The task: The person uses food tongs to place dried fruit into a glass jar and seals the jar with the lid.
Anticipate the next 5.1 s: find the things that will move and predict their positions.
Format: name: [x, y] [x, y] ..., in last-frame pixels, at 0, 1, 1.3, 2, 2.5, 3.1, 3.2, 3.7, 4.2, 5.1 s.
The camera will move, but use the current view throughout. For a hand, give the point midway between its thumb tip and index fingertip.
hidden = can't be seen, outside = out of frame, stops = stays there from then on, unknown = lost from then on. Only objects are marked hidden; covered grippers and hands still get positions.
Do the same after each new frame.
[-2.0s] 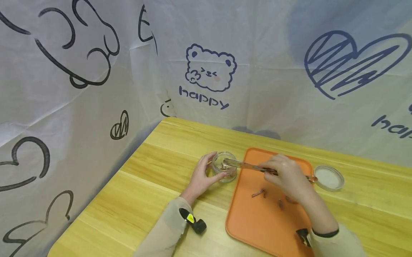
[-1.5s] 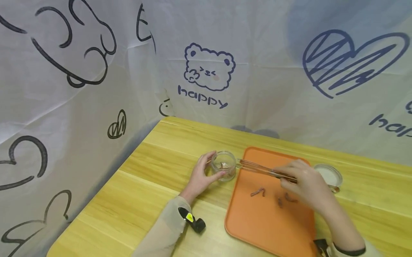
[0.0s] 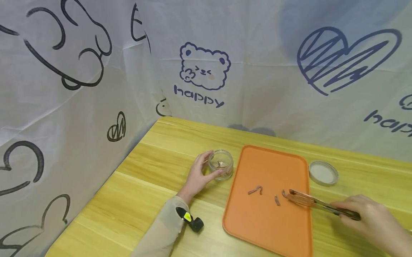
metal food tongs: [338, 211] [333, 198] [322, 188] [281, 167] [263, 167] [260, 164] [260, 164] [272, 167] [299, 179] [305, 201]
curved dried fruit strip: [286, 195] [280, 180] [271, 170] [236, 155] [221, 161] hidden hidden hidden hidden hidden
right hand: [326, 208] [322, 196] [312, 186] [273, 166] [256, 166] [253, 162] [253, 162] [263, 165] [289, 177] [293, 196]

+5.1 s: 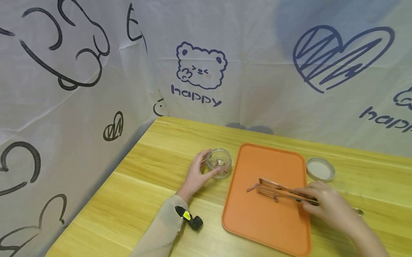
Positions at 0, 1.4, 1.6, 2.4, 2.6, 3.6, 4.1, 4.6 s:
metal food tongs: [303, 198] [304, 182] [299, 175] [263, 159] [260, 160] [266, 165] [293, 185] [319, 196]
long bent dried fruit strip: [254, 187] [252, 170] [247, 165] [219, 155] [216, 156] hidden hidden hidden
right hand: [291, 193] [292, 180] [287, 174] [256, 157] [252, 158] [255, 165] [282, 182] [304, 193]

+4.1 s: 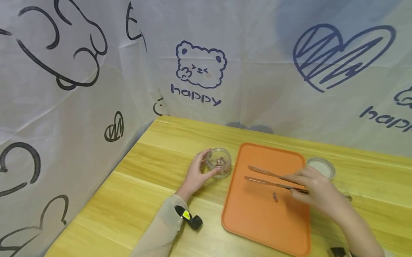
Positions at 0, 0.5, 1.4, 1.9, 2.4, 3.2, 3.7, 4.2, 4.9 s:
metal food tongs: [293, 185] [318, 196] [323, 209] [327, 203] [313, 185] [268, 158] [257, 159] [257, 160] [282, 170]
short dried fruit piece: [275, 197] [275, 197] [274, 196] [275, 189] [263, 173] [226, 153] [218, 156] hidden hidden
right hand: [281, 182] [304, 192] [312, 205] [314, 199] [302, 184] [260, 159] [250, 160] [250, 160] [272, 169]

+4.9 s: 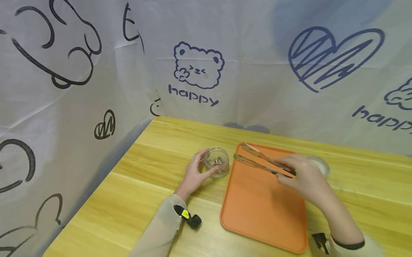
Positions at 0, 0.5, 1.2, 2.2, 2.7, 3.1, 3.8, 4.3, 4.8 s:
metal food tongs: [278, 168] [313, 183] [342, 215] [327, 228] stops
round white jar lid: [318, 167] [318, 167] [318, 167] [318, 167] [318, 167] [317, 166] [315, 161] [289, 157] [259, 156]
right hand: [269, 167] [300, 182] [326, 208] [312, 216] [322, 165] [311, 162] [308, 158] [285, 154] [257, 153]

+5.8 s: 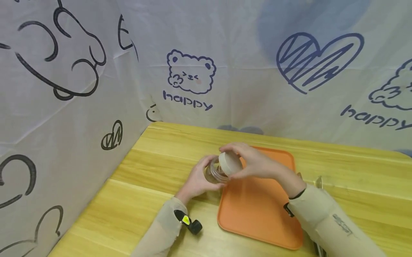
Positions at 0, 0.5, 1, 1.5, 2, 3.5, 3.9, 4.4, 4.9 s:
round white jar lid: [230, 164] [225, 172] [223, 166] [224, 165] [224, 159] [225, 159] [224, 154] stops
left hand: [220, 169] [222, 171] [220, 167] [220, 167] [220, 162] [221, 160] stops
right hand: [222, 162] [218, 171] [215, 162] [223, 162] [224, 158] [225, 156] stops

